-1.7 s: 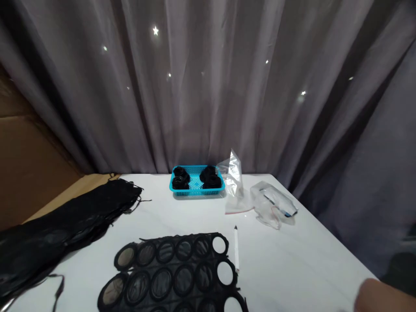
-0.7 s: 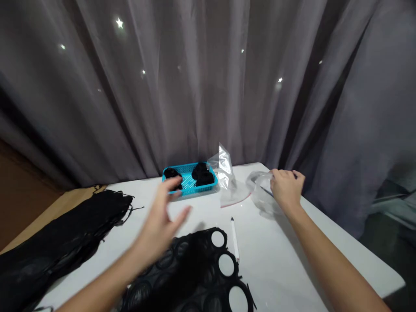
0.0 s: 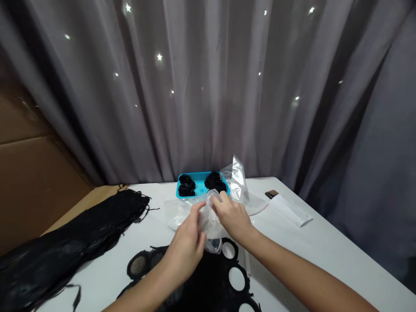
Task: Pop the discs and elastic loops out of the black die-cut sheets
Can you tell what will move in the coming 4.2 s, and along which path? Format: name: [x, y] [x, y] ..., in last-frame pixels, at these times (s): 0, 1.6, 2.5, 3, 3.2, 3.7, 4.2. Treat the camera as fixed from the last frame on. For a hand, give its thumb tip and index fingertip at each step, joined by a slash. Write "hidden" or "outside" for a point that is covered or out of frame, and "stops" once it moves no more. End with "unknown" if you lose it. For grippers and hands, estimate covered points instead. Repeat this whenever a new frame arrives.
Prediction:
left hand: [198, 231]/[205, 205] [172, 217]/[185, 213] [190, 214]/[188, 209] [182, 232]/[191, 220] [184, 237]/[193, 221] [183, 236]/[194, 217] [186, 236]/[194, 216]

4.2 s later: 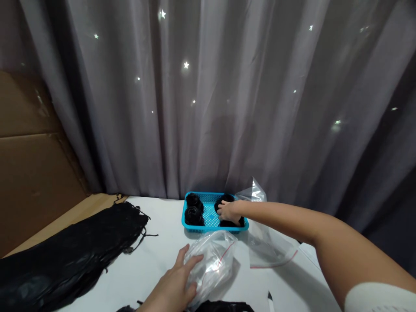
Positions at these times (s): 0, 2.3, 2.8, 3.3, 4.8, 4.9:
clear plastic zip bag: [212, 263] [219, 252] [214, 258] [215, 255] [211, 251] [211, 251]
stack of black discs: [231, 221] hidden hidden hidden [211, 249] [211, 250]
left hand: [190, 291]/[202, 257] [208, 272]/[202, 225] [199, 264]/[197, 223] [198, 268]/[196, 225] [194, 267]/[194, 227] [194, 267]/[194, 226]

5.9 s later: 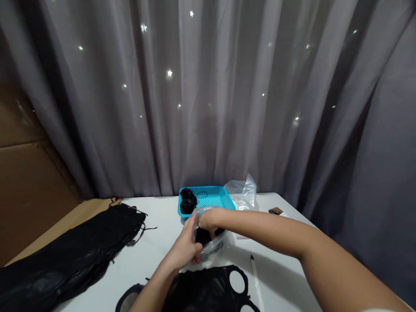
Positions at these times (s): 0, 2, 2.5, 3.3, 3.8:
clear plastic zip bag: [209, 237] [202, 230] stops
loose black elastic loop: [202, 194] [202, 194] [204, 196] [208, 187] hidden
left hand: [201, 249]/[195, 211] [189, 240]/[186, 218] [188, 241]/[186, 217] [191, 242]/[188, 216] [190, 241]/[186, 213]

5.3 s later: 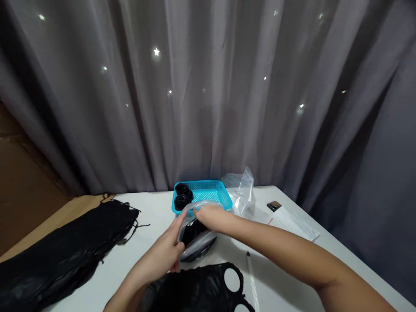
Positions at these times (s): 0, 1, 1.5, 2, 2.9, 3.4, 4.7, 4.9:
clear plastic zip bag: [197, 234] [183, 230] [145, 186] [155, 190] stops
clear plastic zip bag: [243, 195] [243, 195] [243, 195] [244, 202] [223, 221] [213, 253] [209, 270] [207, 282]
left hand: [180, 245]/[185, 211] [168, 229]/[167, 235] [135, 186]/[139, 192] [145, 202]/[131, 189] [226, 249]/[223, 236] [214, 291]/[204, 275] [190, 277]/[184, 247] [191, 248]/[182, 258]
right hand: [202, 218]/[197, 218] [203, 224]/[202, 224] [158, 176]/[161, 179] [237, 184]/[227, 180] [220, 268]/[215, 237] outside/[202, 274] [229, 240]/[232, 246] [221, 262]/[223, 253]

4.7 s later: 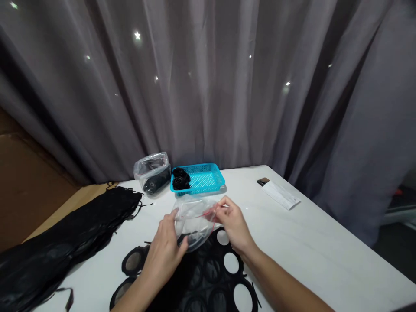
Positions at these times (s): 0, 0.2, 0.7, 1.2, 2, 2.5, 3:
clear plastic zip bag: [194, 222] [192, 228] [187, 222] [185, 209] [185, 212] [194, 233] [193, 228]
left hand: [185, 234]/[179, 215] [184, 214]/[177, 222] [171, 223]/[172, 217] [159, 211]/[164, 187] [171, 209]/[168, 208] [166, 245]/[177, 235] [163, 241]/[178, 222]
right hand: [213, 204]/[217, 209] [206, 219]/[209, 214] [202, 207]/[204, 214] [188, 232]/[179, 227] [200, 210]/[198, 208] [176, 182]/[185, 183] [173, 194]/[180, 188]

